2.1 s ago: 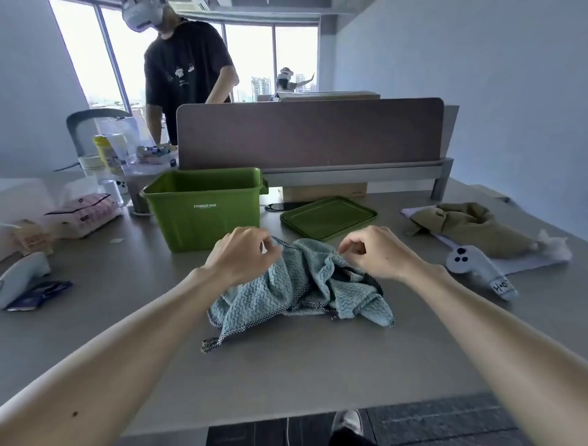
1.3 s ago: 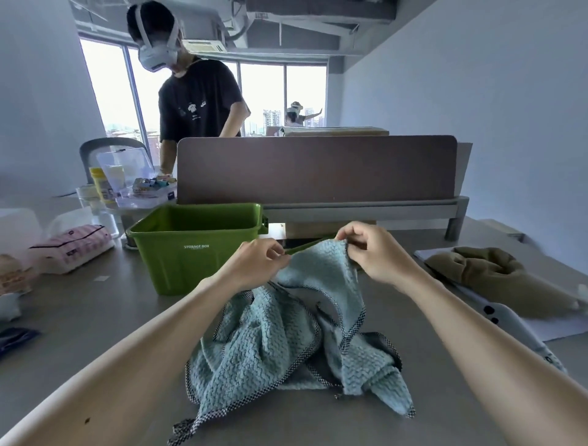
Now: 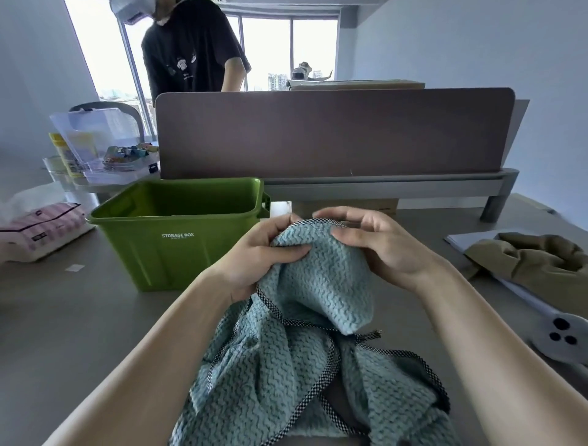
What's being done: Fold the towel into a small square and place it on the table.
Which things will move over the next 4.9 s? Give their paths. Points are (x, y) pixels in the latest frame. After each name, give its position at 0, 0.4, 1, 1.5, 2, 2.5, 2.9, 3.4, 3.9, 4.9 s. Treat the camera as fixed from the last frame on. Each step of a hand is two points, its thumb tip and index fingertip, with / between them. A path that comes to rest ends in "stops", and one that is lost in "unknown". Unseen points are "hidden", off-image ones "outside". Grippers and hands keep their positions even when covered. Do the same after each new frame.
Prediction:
teal towel with checkered trim: (320, 274) (337, 260) (317, 218) (322, 217) (341, 290) (338, 290) (343, 282) (329, 260) (329, 275) (295, 233)
left hand: (311, 250)/(312, 237) (295, 237)/(278, 233) (241, 171)/(243, 170) (234, 166)/(240, 176) (305, 208)/(309, 209) (320, 220)/(329, 214) (301, 176)/(308, 189) (287, 186)/(286, 179) (316, 201)/(311, 204) (242, 153)/(249, 148)
right hand: (330, 233)/(314, 223) (347, 223)/(354, 229) (379, 188)/(409, 216) (379, 177)/(381, 197) (349, 205)/(334, 201) (322, 217)/(328, 204) (322, 201)/(334, 197) (339, 186)/(344, 179) (317, 213)/(322, 199) (333, 239)/(374, 252)

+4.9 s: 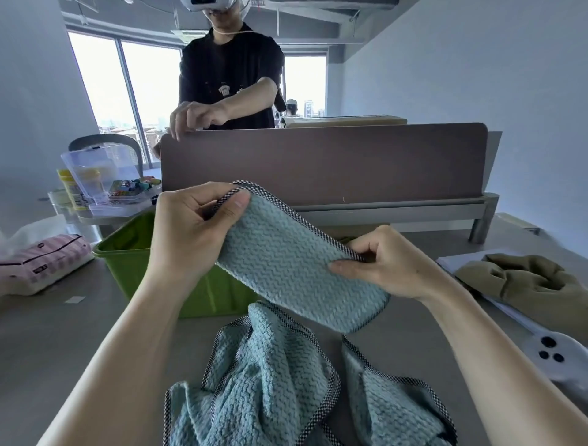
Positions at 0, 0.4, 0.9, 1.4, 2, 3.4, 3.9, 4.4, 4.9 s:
teal towel with checkered trim: (294, 262) (295, 245) (299, 244) (302, 245) (302, 241) (321, 259) (310, 287) (313, 284) (322, 278)
left hand: (246, 192)/(252, 188) (228, 193)/(232, 191) (229, 193)/(236, 201) (243, 209)/(239, 203) (230, 195)/(232, 199) (257, 222)/(255, 218) (268, 215)/(272, 198) (283, 209)/(276, 235) (303, 247)/(308, 244)
right hand: (329, 267)/(367, 277) (359, 229)/(358, 245) (364, 231)/(362, 220) (367, 242)/(373, 230) (372, 229)/(373, 222) (382, 235)/(377, 227) (369, 287)/(351, 282) (321, 248)/(313, 264) (330, 242)/(323, 239)

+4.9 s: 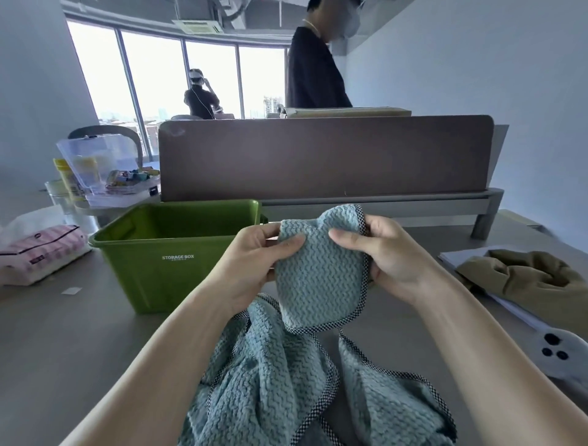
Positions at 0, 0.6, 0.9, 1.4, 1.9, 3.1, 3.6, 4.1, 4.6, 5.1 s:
teal towel with checkered trim: (322, 271) (324, 264) (319, 261) (316, 256) (315, 253) outside outside outside stops
left hand: (303, 239)/(308, 237) (266, 240)/(297, 238) (269, 229)/(288, 231) (306, 234)/(289, 234) (304, 265)/(303, 217) outside outside/(3, 405) (17, 427)/(21, 377) (249, 298)/(225, 332) (265, 292)/(271, 257)
right hand: (330, 235)/(324, 232) (356, 242)/(341, 235) (352, 236)/(351, 231) (357, 215)/(349, 220) (328, 228)/(341, 198) outside/(53, 369) outside/(54, 387) (69, 406)/(86, 377) (290, 305)/(294, 306) (289, 302)/(292, 283)

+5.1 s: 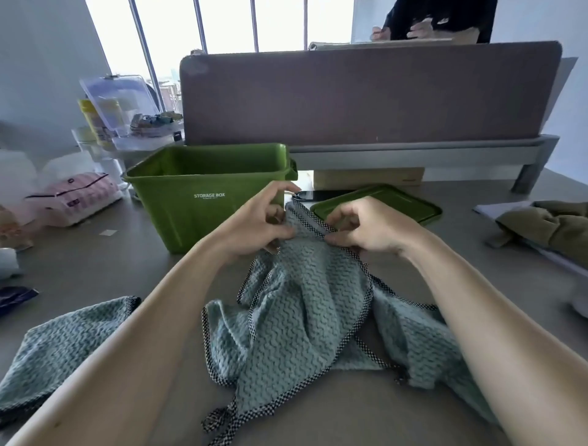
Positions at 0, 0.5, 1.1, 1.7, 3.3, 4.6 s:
teal towel with checkered trim: (308, 308) (301, 300) (324, 248) (305, 223) (315, 241) (313, 246)
left hand: (296, 231)/(302, 197) (304, 211)/(290, 205) (285, 188)/(280, 183) (223, 115)/(235, 131) (293, 79)/(327, 117) (298, 128)/(309, 133)
right hand: (321, 241)/(323, 225) (315, 241)/(330, 245) (370, 143)/(369, 154) (399, 135)/(392, 123) (323, 138)/(332, 131) (316, 152)/(330, 106)

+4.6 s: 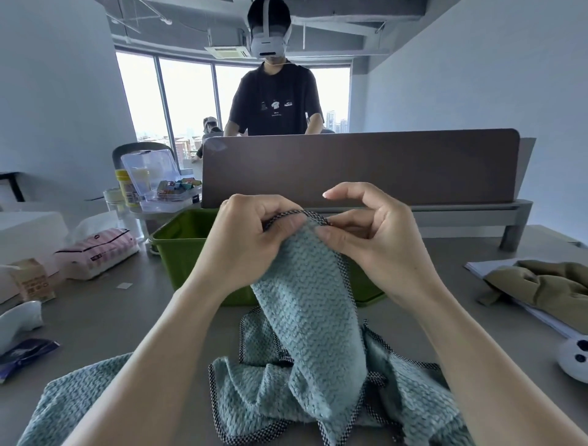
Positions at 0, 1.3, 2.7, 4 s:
teal towel with checkered trim: (312, 313) (292, 253) (301, 266) (329, 279)
left hand: (301, 213)/(309, 216) (234, 181)/(236, 179) (246, 193)/(248, 219) (275, 202)/(302, 219)
right hand: (315, 233)/(325, 199) (334, 260)/(345, 267) (375, 278)/(370, 273) (344, 224)/(334, 230)

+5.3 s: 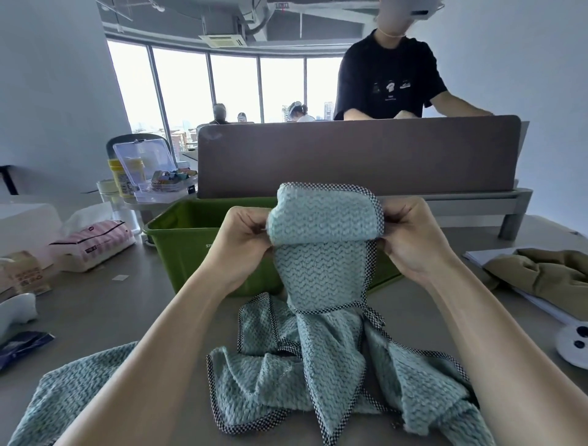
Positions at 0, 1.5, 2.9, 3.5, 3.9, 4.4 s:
teal towel with checkered trim: (326, 241) (322, 236) (142, 286) (59, 365) (80, 391) (67, 393)
left hand: (289, 239)/(303, 235) (302, 228)/(307, 202) (132, 299)/(125, 253) (41, 420)/(49, 343) (58, 441)/(71, 361) (55, 424)/(58, 346)
right hand: (353, 227)/(345, 223) (334, 230)/(343, 186) (182, 283)/(158, 242) (88, 386)/(108, 299) (102, 407)/(116, 343) (88, 387)/(128, 334)

